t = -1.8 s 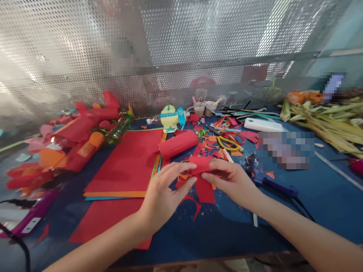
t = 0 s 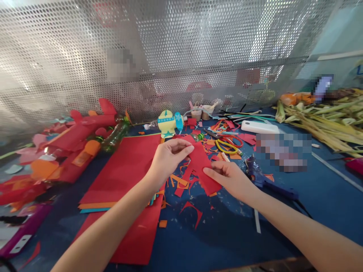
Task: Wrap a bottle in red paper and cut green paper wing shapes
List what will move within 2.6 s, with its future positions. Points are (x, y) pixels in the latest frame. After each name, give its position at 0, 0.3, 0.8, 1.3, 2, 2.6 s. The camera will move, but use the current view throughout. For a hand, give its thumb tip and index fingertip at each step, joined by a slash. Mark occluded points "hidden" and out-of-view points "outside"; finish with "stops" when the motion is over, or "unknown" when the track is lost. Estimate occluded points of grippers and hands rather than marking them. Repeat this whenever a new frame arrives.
small folded red paper piece: (203, 168) (202, 173) (200, 173) (200, 168) (201, 162) (190, 156)
left hand: (195, 148)/(191, 147) (196, 151)/(196, 151) (196, 150)/(196, 151) (193, 150)/(192, 149) (194, 148)/(191, 148) (189, 141)/(189, 142)
right hand: (203, 169)/(217, 180) (200, 173)/(218, 182) (200, 175)/(218, 183) (201, 171)/(220, 179) (204, 167)/(214, 179) (213, 157)/(215, 160)

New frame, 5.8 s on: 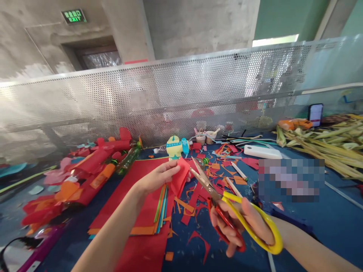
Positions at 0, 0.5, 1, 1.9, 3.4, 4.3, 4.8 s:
small folded red paper piece: (180, 176) (174, 177) (176, 178) (181, 182) (184, 184) (187, 179) (205, 194)
scissors with yellow and red handles: hidden (229, 209) (230, 212) (228, 214) (225, 214) (226, 195) (226, 187)
left hand: (183, 167)/(186, 168) (182, 166)/(184, 174) (183, 168)/(184, 179) (188, 175)/(185, 184) (189, 176)/(190, 187) (195, 172)/(194, 171) (215, 183)/(213, 182)

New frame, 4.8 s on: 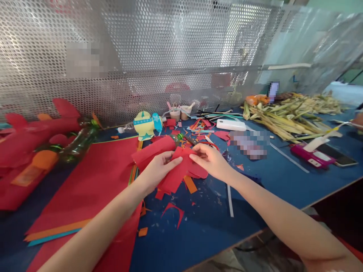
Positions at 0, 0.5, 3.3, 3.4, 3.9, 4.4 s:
small folded red paper piece: (177, 171) (181, 173) (198, 146) stops
left hand: (186, 159)/(185, 158) (186, 168)/(183, 153) unknown
right hand: (190, 157)/(192, 156) (190, 158)/(192, 154) (193, 164)/(193, 161) (191, 168)/(191, 164) (186, 176)/(189, 176) (186, 178)/(187, 181)

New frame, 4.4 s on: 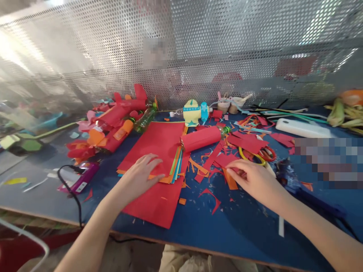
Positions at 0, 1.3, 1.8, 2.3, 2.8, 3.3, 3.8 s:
small folded red paper piece: (248, 142) (248, 142) (248, 142) (258, 131) (245, 137) (250, 136) (250, 136)
lime green paper sheet: hidden (168, 161) (168, 161) (168, 161) (168, 161) (168, 161) (154, 136)
large red paper sheet: (156, 145) (156, 141) (157, 141) (156, 139) (157, 142) (150, 139) (142, 136)
left hand: (162, 175)/(162, 164) (148, 160)/(157, 144) (153, 159)/(157, 148) (153, 156)/(156, 139) (165, 164)/(165, 159) unknown
right hand: (230, 169)/(228, 172) (241, 160)/(235, 159) (248, 150)/(245, 147) (255, 146)/(252, 135) (249, 149)/(246, 142) (236, 153)/(232, 149) (227, 164)/(222, 161)

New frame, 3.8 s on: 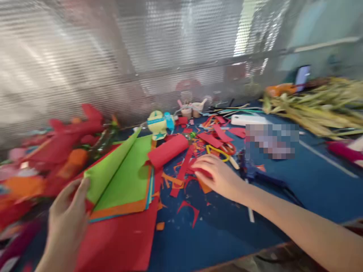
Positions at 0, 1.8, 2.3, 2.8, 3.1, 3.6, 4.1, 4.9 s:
green bottle wrapped in red paper: (168, 151) (168, 151) (160, 164) (163, 140) (160, 136) stops
lime green paper sheet: (111, 166) (163, 166) (188, 149) (227, 95) (186, 150) (186, 160) (189, 163) (190, 160)
large red paper sheet: (91, 172) hidden (113, 176) stops
right hand: (195, 173)/(191, 170) (198, 174)/(187, 176) (231, 155)/(218, 151) (247, 139)/(240, 130) (223, 161)/(213, 156) (216, 169)/(212, 164) (215, 188)/(217, 187) (217, 178)/(218, 173)

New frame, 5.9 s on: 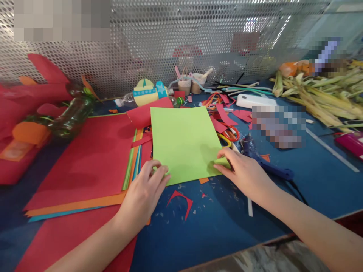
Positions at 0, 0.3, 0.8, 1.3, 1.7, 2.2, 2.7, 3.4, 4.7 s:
left hand: (166, 175)/(170, 174) (171, 188)/(181, 181) (189, 212)/(196, 183) (188, 210)/(194, 181) stops
right hand: (217, 162)/(220, 160) (216, 162)/(219, 160) (216, 162)/(221, 164) (220, 161)/(221, 164) (220, 160)/(221, 165) (220, 159)/(221, 165) (218, 161)/(220, 164) (224, 160)/(223, 162) (225, 160)/(225, 165)

